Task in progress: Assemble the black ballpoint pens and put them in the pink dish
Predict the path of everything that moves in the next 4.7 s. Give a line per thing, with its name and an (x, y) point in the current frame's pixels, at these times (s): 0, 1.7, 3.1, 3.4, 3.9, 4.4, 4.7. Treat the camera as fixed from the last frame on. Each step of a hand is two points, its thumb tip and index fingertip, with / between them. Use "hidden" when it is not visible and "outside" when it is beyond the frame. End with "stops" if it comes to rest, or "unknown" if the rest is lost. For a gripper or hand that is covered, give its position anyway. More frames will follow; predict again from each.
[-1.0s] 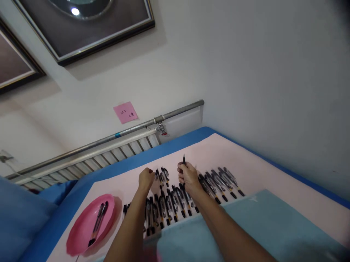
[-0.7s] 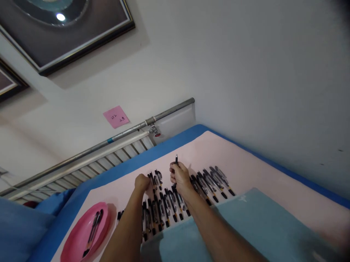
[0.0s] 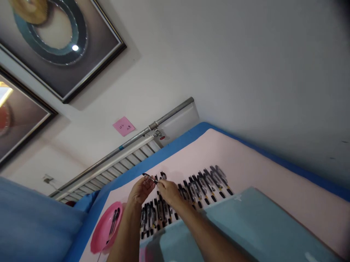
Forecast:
black ballpoint pen: (155, 182) hidden (113, 220) stops
clear pen barrel with black grip: (162, 184) (162, 184) (170, 169) (163, 174) (157, 189) stops
thin black ink refill: hidden hidden (157, 179) (149, 176) (139, 177) stops
right hand: (160, 183)/(155, 186) (166, 175)/(163, 175) (167, 167)/(167, 171) (162, 176)/(160, 175) (156, 192)/(153, 190) (155, 193)/(154, 192) (155, 193)/(155, 193)

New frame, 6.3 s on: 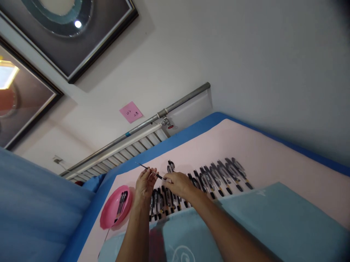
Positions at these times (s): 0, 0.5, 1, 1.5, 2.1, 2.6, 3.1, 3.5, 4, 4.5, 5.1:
clear pen barrel with black grip: (164, 179) (164, 180) (164, 180) (164, 180) (165, 180) (165, 180) (164, 181) (164, 174) (175, 167) (170, 170) (165, 178)
thin black ink refill: (148, 170) (146, 169) (146, 169) (146, 169) (146, 170) (146, 170) (147, 170) (155, 165) (169, 159) hidden hidden
left hand: (150, 169)/(149, 168) (149, 169)/(148, 168) (149, 170)/(149, 169) (151, 170)/(149, 170) (150, 170)/(148, 170) (150, 170)/(149, 170) (151, 170)/(149, 171) (154, 171)/(154, 170) (167, 175)/(163, 175) (163, 168)/(161, 170) (153, 169)/(153, 169)
right hand: (165, 182)/(164, 180) (165, 182)/(163, 181) (165, 182)/(163, 181) (164, 182)/(165, 182) (164, 181)/(165, 181) (164, 181)/(166, 182) (164, 183)/(165, 183) (166, 176)/(164, 174) (172, 168)/(172, 164) (170, 173)/(168, 170) (165, 182)/(163, 179)

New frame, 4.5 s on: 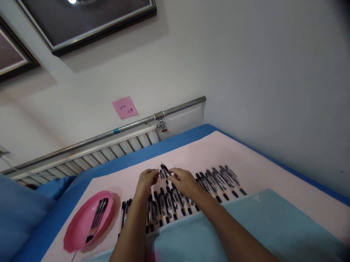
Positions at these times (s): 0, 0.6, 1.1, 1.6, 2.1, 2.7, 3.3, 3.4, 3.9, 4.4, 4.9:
clear pen barrel with black grip: (170, 173) (163, 182) (161, 185) (158, 184) (155, 184) (156, 184) (151, 186) (151, 184) (150, 185) (150, 185) (137, 182)
left hand: (159, 171)/(158, 173) (150, 171)/(150, 171) (150, 174)/(149, 174) (151, 175)/(150, 176) (151, 177)/(151, 178) (151, 177)/(152, 180) (143, 178)/(143, 179) (142, 179)/(143, 179) (140, 180)/(140, 180) (139, 179)/(139, 180) (138, 178)/(137, 177)
right hand: (170, 176)/(167, 173) (164, 186)/(160, 183) (162, 187)/(160, 185) (161, 188)/(159, 186) (162, 189)/(160, 189) (160, 188)/(160, 192) (160, 189)/(158, 187) (161, 187)/(159, 188) (160, 189)/(159, 186) (160, 189)/(160, 191) (153, 190)/(153, 194)

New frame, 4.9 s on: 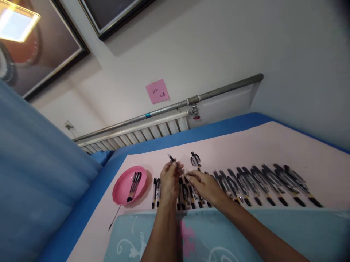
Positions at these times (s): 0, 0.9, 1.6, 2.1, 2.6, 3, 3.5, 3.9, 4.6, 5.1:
clear pen barrel with black grip: (176, 164) (186, 159) (189, 172) (194, 175) (171, 170) (135, 170) (132, 180) (130, 187) stops
clear pen barrel with black grip: (195, 161) (195, 161) (195, 161) (195, 161) (195, 161) (195, 161) (195, 161) (195, 161) (213, 157) (218, 156)
clear and black pen cap: (192, 161) (192, 161) (193, 167) (195, 167) (171, 164) (134, 164) hidden hidden hidden hidden
left hand: (173, 161)/(171, 160) (193, 158)/(190, 158) (197, 173)/(194, 175) (198, 181)/(198, 184) (177, 170)/(176, 168) (137, 164)/(140, 166) (138, 171)/(138, 171) (190, 164)/(187, 164) (210, 167)/(208, 166) (200, 161)/(196, 164)
right hand: (188, 175)/(187, 178) (213, 160)/(208, 161) (199, 166)/(197, 169) (202, 162)/(200, 164) (195, 169)/(192, 172) (196, 172)/(193, 175) (199, 170)/(197, 172) (219, 157)/(215, 157) (215, 156)/(213, 158) (222, 150)/(222, 156)

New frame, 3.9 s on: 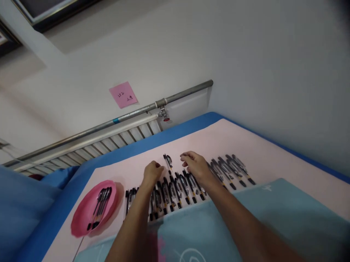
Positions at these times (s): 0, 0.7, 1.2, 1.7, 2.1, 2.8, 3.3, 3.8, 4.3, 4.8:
clear pen barrel with black grip: (167, 164) (180, 157) (185, 155) (184, 157) (163, 177) (164, 179) stops
thin black ink refill: hidden hidden hidden (168, 156) (143, 165) (139, 169) stops
left hand: (161, 167)/(159, 168) (177, 167)/(176, 167) (171, 163)/(167, 165) (168, 161)/(168, 161) (145, 168)/(144, 164) (144, 170)/(141, 168) stops
right hand: (183, 157)/(180, 157) (180, 156)/(180, 159) (186, 150)/(186, 155) (184, 152)/(184, 157) (166, 180)/(163, 181) (165, 183)/(163, 184) stops

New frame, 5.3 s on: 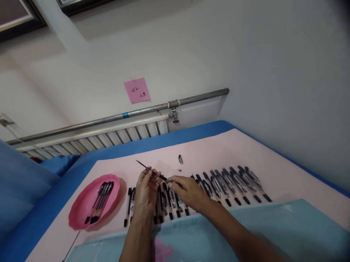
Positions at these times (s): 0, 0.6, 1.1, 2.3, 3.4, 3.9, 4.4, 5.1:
thin black ink refill: (147, 168) (146, 168) (146, 168) (152, 168) (159, 168) (139, 167) (142, 168) (144, 169)
left hand: (152, 170)/(150, 168) (151, 170)/(148, 168) (150, 170)/(147, 168) (158, 171)/(156, 170) (164, 170)/(168, 169) (142, 167)/(142, 164) (144, 168)/(144, 164) (146, 168)/(146, 165)
right hand: (170, 183)/(164, 184) (173, 182)/(168, 183) (173, 182)/(168, 183) (173, 182)/(169, 181) (171, 177)/(173, 182) (170, 182)/(170, 188) stops

